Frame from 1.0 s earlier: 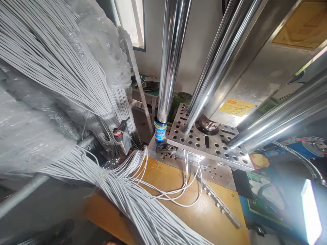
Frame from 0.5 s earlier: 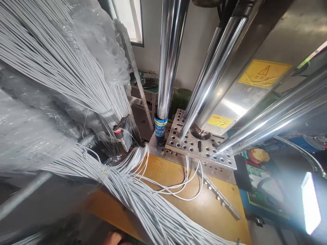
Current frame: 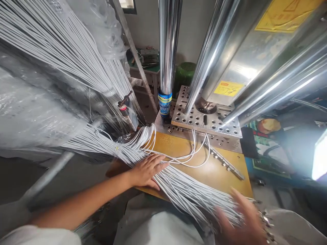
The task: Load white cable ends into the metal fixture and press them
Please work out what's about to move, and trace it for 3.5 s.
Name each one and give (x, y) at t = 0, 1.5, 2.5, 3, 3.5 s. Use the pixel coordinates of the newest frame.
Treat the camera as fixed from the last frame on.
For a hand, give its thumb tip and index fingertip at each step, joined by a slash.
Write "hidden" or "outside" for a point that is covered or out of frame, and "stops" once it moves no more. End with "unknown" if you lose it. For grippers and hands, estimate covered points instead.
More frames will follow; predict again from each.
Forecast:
small bunch of white cables: hidden (180, 165) (178, 203) (184, 205) (187, 199)
left hand: (159, 189)/(168, 167) (191, 167)/(187, 171) (216, 176)/(213, 184) (218, 174)/(215, 178) (222, 171)/(220, 175)
right hand: (194, 201)/(206, 179) (215, 183)/(215, 167) (218, 166)/(211, 158) (227, 171)/(216, 159) (233, 170)/(229, 166)

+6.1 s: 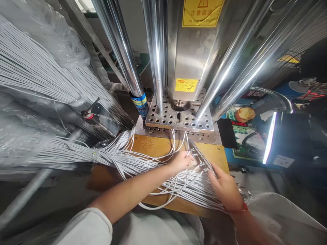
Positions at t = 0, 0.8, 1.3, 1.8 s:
left hand: (192, 157)/(194, 159) (188, 151)/(190, 153) (191, 157)/(191, 160) (191, 157)/(192, 160)

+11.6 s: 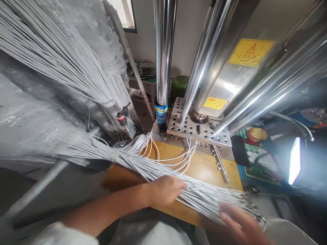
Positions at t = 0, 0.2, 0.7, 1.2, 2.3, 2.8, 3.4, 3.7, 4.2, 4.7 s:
metal fixture bar: (221, 163) (221, 163) (221, 163) (221, 163) (221, 163) (221, 163) (221, 163) (221, 161) (207, 163) (205, 162)
small bunch of white cables: hidden hidden (189, 169) (183, 172) (169, 215) (172, 212) (172, 210) (171, 208) stops
left hand: (188, 189)/(192, 193) (182, 167)/(186, 167) (180, 166)/(177, 169) (177, 169)/(173, 172) (202, 183)/(199, 191) (202, 175)/(199, 182) (201, 171)/(199, 179) (201, 170)/(200, 175) unknown
right hand: (218, 205)/(215, 193) (202, 190)/(204, 183) (215, 183)/(218, 190) (202, 187)/(201, 188) (206, 176)/(195, 167) (206, 174)/(202, 172) (207, 169)/(207, 174) (219, 171)/(223, 168) (214, 180)/(212, 171) (210, 179)/(209, 169)

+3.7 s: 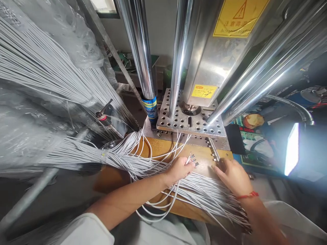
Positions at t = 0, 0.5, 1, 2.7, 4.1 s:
metal fixture bar: (215, 152) (201, 156) (198, 155) (197, 156) (199, 160)
right hand: (213, 163)/(218, 159) (208, 172)/(207, 163) (204, 172)/(203, 162) (203, 173)/(204, 162) (204, 178)/(205, 166)

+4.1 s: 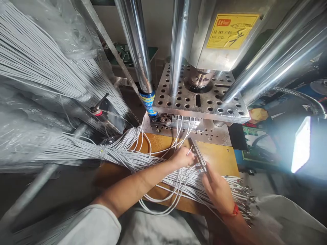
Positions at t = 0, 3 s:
metal fixture bar: (199, 157) (199, 172)
small bunch of white cables: (178, 140) (184, 137)
small bunch of white cables: (169, 199) (162, 203)
left hand: (193, 157)/(194, 159) (179, 138)/(178, 146)
right hand: (204, 174)/(205, 162) (200, 122)/(206, 127)

